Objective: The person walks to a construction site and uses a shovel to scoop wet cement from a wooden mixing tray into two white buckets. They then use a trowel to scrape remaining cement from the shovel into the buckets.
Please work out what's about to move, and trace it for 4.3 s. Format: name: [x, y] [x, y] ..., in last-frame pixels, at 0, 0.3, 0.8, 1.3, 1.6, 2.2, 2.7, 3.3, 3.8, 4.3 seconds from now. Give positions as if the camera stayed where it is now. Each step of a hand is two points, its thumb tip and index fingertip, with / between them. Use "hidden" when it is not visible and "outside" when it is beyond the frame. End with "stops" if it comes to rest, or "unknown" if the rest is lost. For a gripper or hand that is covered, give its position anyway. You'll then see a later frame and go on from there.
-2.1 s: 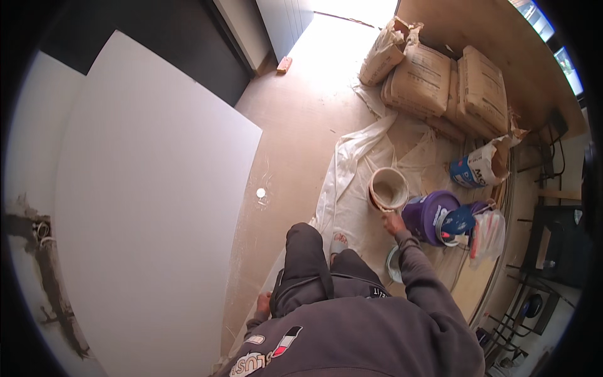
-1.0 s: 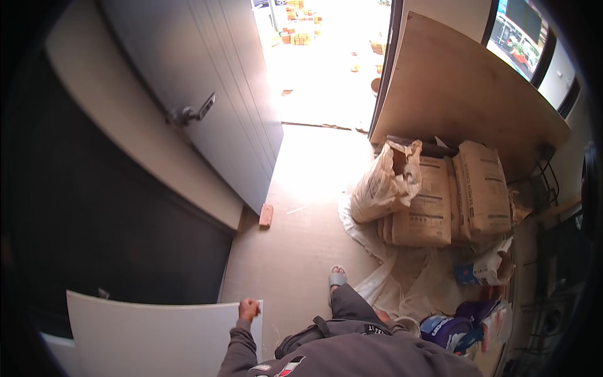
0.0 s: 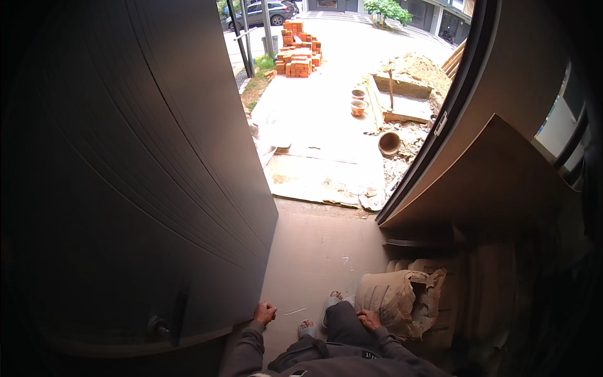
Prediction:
left hand: [276, 308]/[275, 311] [282, 287]/[280, 290] [290, 261]/[286, 265] [287, 162]/[285, 164] [284, 155]/[283, 157] [301, 140]/[299, 142] [303, 87]/[302, 89] [326, 96]/[324, 96] [322, 98]/[322, 99] [325, 85]/[324, 86]
right hand: [359, 319]/[357, 313] [366, 279]/[362, 277] [370, 211]/[366, 210] [372, 202]/[373, 207] [365, 188]/[366, 193] [373, 118]/[371, 120] [365, 137]/[364, 138] [381, 125]/[379, 125] [375, 126]/[374, 127] [381, 82]/[381, 82]

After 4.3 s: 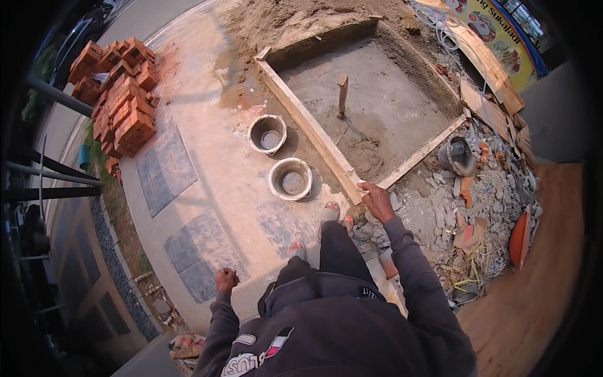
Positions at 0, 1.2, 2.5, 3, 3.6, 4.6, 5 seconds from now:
wooden-handled hoe (shovel): [342, 100] [338, 119] [341, 137] [361, 176] [354, 180] [359, 141] [352, 181]
left hand: [234, 271]/[234, 272] [270, 210]/[269, 213] [364, 146]/[359, 146] [379, 180]/[374, 180] [373, 168]/[370, 167] [385, 127]/[381, 127] [372, 167]/[368, 167]
right hand: [366, 197]/[362, 186] [341, 87]/[343, 88] [342, 194]/[349, 191] [364, 214]/[367, 213] [356, 225]/[362, 226] [368, 199]/[371, 197] [357, 211]/[359, 211]

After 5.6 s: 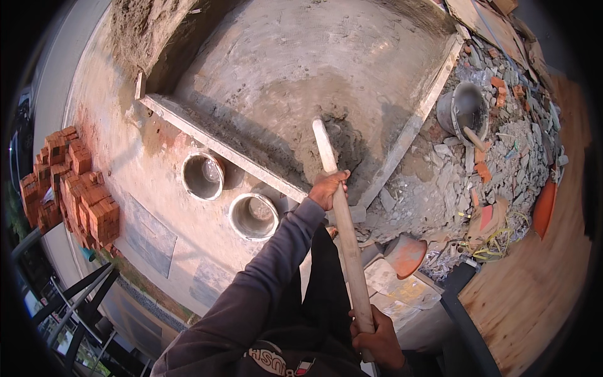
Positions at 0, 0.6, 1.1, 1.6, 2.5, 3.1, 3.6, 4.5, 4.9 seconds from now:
wooden-handled hoe (shovel): [340, 205] [270, 234] [238, 274] [272, 239] [271, 252] [294, 148] [340, 187] [345, 206] [344, 216]
left hand: [350, 171]/[346, 177] [285, 187]/[285, 192] [231, 243]/[234, 247] [278, 228]/[279, 229] [289, 235]/[289, 239] [319, 152]/[313, 155] [356, 197]/[352, 200] [371, 200]/[366, 201] [341, 162]/[344, 166]
right hand: [354, 341]/[354, 315] outside [346, 363]/[340, 334] [378, 255]/[372, 245] [394, 235]/[389, 233] [356, 271]/[360, 257] [341, 279]/[346, 265] [374, 313]/[373, 295] [406, 375]/[402, 346]

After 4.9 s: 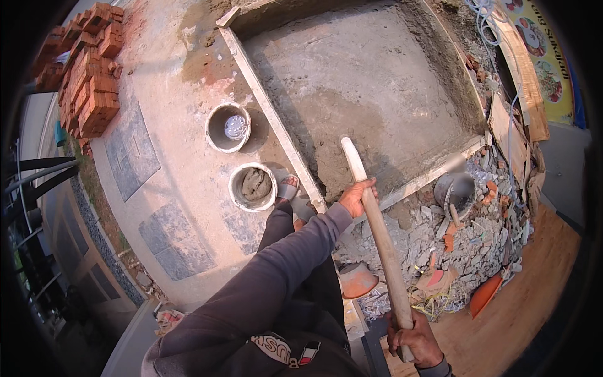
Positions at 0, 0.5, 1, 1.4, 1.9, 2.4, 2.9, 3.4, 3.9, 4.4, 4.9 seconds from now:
wooden-handled hoe (shovel): [373, 215] [299, 195] [240, 152] [243, 147] [243, 150] [226, 158] [223, 163] [240, 171] [308, 152] [331, 180] [338, 211]
left hand: [375, 181]/[373, 184] [299, 160]/[300, 165] [231, 133]/[232, 136] [239, 136]/[240, 139] [252, 140]/[250, 144] [231, 148]/[230, 152] [216, 153]/[216, 158] [249, 160]/[244, 162] [330, 161]/[322, 158] [341, 186]/[335, 185] [341, 222]/[333, 218]
right hand: [394, 338]/[389, 319] [389, 361]/[379, 326] [322, 235]/[317, 221] [322, 207]/[320, 195] [336, 209]/[334, 200] [328, 205]/[325, 196] [318, 181]/[314, 175] [340, 228]/[340, 219] [329, 281]/[333, 272] [304, 248]/[307, 241] [305, 273]/[307, 266]

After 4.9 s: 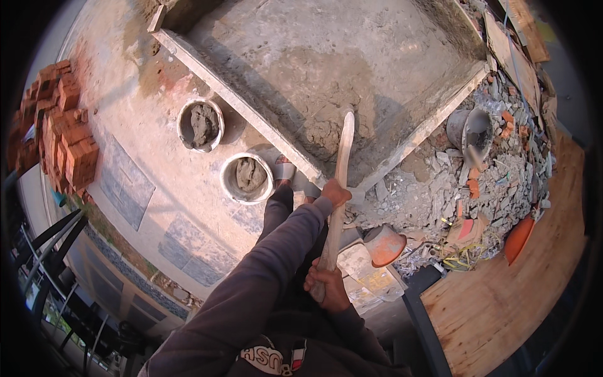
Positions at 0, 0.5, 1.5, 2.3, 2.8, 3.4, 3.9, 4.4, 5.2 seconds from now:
wooden-handled hoe (shovel): [339, 187] [369, 201] [264, 247] [262, 222] [287, 194] [356, 122] [344, 154] [345, 191] [352, 219]
left hand: [348, 194]/[338, 191] [388, 194]/[378, 191] [243, 205]/[243, 210] [258, 208]/[257, 211] [314, 198]/[305, 194] [370, 141]/[361, 139] [350, 180]/[345, 179] [356, 210]/[348, 205] [348, 159]/[348, 162]
right hand: [314, 273]/[316, 262] [366, 305]/[359, 286] [395, 340]/[392, 321] [387, 243]/[382, 237] [380, 296]/[382, 285] [346, 200]/[347, 192] [323, 234]/[326, 226] [328, 264]/[327, 255] outside/[413, 365]

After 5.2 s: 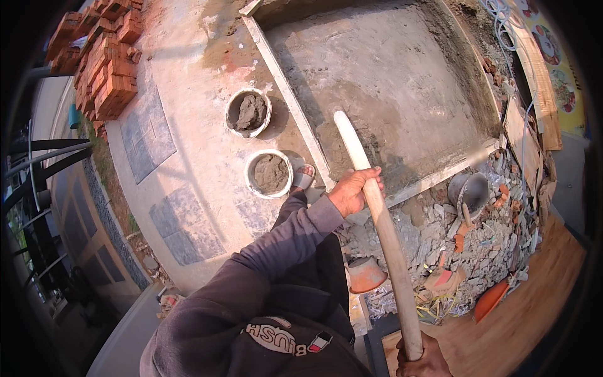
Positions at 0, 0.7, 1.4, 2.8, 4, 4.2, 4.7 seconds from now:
wooden-handled hoe (shovel): [375, 203] [258, 149] [266, 143] [245, 147] [267, 160] [271, 159] [350, 148]
left hand: [378, 168]/[376, 172] [257, 129]/[256, 134] [266, 133]/[264, 135] [239, 133]/[238, 138] [267, 148]/[265, 153] [276, 147]/[273, 152] [369, 155]/[363, 152]
right hand: [399, 369]/[397, 347] [340, 228]/[339, 212] [342, 196]/[339, 187] [326, 193]/[325, 184] [347, 219]/[347, 210] [347, 230]/[349, 222] [342, 267]/[348, 259]

